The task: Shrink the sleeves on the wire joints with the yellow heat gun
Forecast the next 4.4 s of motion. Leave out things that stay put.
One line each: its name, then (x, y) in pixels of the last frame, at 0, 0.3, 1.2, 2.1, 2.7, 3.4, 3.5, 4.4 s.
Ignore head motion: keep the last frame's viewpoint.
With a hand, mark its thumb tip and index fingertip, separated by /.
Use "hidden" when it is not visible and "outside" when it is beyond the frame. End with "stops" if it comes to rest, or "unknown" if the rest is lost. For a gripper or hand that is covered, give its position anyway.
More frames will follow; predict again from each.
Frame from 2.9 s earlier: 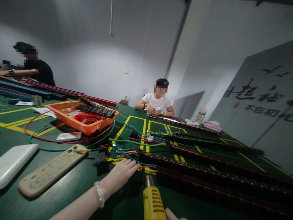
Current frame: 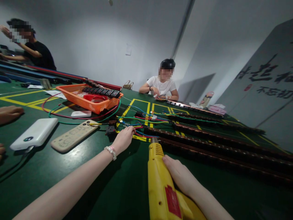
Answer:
yellow heat gun: (161, 181) (150, 178) (137, 177) (139, 178) (159, 178) (139, 174) (139, 175) (145, 176)
right hand: (164, 155)/(160, 164) (152, 151)/(151, 161) (148, 158)/(143, 141) (151, 167)/(140, 144) (167, 166)/(159, 141) (149, 163)/(142, 138) (150, 163)/(142, 139) (156, 165)/(147, 140)

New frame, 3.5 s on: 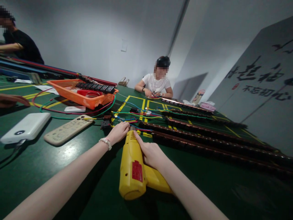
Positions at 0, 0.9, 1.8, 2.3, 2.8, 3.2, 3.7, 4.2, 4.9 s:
yellow heat gun: (132, 164) (139, 165) (152, 167) (138, 165) (135, 165) (136, 165) (136, 165) (153, 163) (151, 161)
bundle of colored wires: (135, 127) (131, 125) (134, 127) (132, 126) (133, 125) (133, 124) (129, 125) stops
left hand: (129, 127)/(129, 130) (129, 127)/(129, 130) (130, 125)/(130, 127) (130, 124)/(130, 127) (130, 128)/(129, 129) (129, 127)/(129, 128) (125, 124)/(124, 123) (124, 121)/(120, 121) (125, 121)/(120, 123)
right hand: (143, 153)/(136, 131) (149, 154)/(140, 133) (160, 157)/(155, 135) (149, 154)/(142, 133) (147, 154)/(139, 132) (148, 155)/(139, 133) (149, 154)/(139, 133) (162, 153)/(157, 134) (159, 152)/(153, 133)

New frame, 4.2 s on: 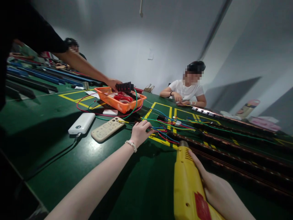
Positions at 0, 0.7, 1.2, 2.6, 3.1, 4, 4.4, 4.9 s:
yellow heat gun: (189, 186) (186, 184) (168, 174) (181, 178) (187, 186) (154, 165) (150, 163) (157, 166)
left hand: (155, 130)/(151, 129) (156, 130)/(150, 131) (155, 129)/(151, 130) (153, 127)/(152, 127) (154, 127)/(151, 127) (149, 127)/(151, 126) (146, 124)/(149, 124) (145, 124)/(148, 122)
right hand: (201, 178)/(193, 152) (196, 175)/(189, 150) (180, 164)/(171, 141) (196, 171)/(187, 146) (199, 176)/(190, 151) (170, 158)/(161, 134) (165, 156)/(157, 133) (173, 161)/(163, 137)

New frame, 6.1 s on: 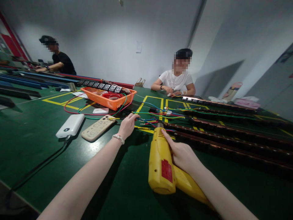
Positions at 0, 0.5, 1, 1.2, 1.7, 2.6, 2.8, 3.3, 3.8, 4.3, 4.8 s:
yellow heat gun: (161, 159) (142, 151) (136, 154) (139, 156) (159, 161) (162, 162) (152, 158) (138, 153) (138, 153) (153, 157) (171, 163)
right hand: (174, 151)/(164, 130) (157, 144)/(147, 123) (151, 145)/(142, 124) (155, 147)/(144, 126) (174, 154)/(163, 132) (176, 154)/(165, 133) (167, 150)/(157, 129) (152, 144)/(142, 124) (155, 145)/(143, 125) (169, 150)/(157, 129) (184, 154)/(178, 137)

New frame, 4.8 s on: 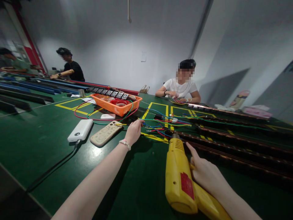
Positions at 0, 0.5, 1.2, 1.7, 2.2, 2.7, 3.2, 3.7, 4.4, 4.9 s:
yellow heat gun: (179, 174) (174, 173) (144, 159) (142, 162) (165, 169) (178, 174) (153, 159) (138, 155) (167, 171) (174, 174)
right hand: (193, 165)/(186, 146) (186, 166)/(181, 166) (158, 153)/(157, 152) (158, 154)/(156, 153) (180, 162)/(176, 162) (191, 167)/(185, 167) (167, 154)/(165, 154) (155, 150)/(154, 148) (186, 166)/(181, 165) (191, 169)/(187, 169)

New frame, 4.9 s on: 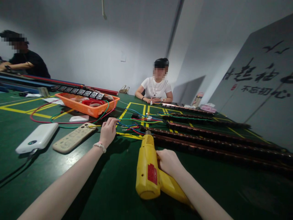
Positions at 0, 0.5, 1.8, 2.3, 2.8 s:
yellow heat gun: (148, 166) (123, 156) (137, 177) stops
bundle of colored wires: (131, 128) (135, 130) (140, 132) (141, 125) (141, 125)
left hand: (116, 123)/(120, 121) (116, 124)/(120, 123) (147, 132)/(153, 134) (162, 119)/(163, 121) (159, 117)/(157, 117)
right hand: (159, 158)/(156, 158) (137, 150)/(136, 148) (188, 167)/(186, 160) (210, 158)/(212, 147) (210, 161)/(214, 150)

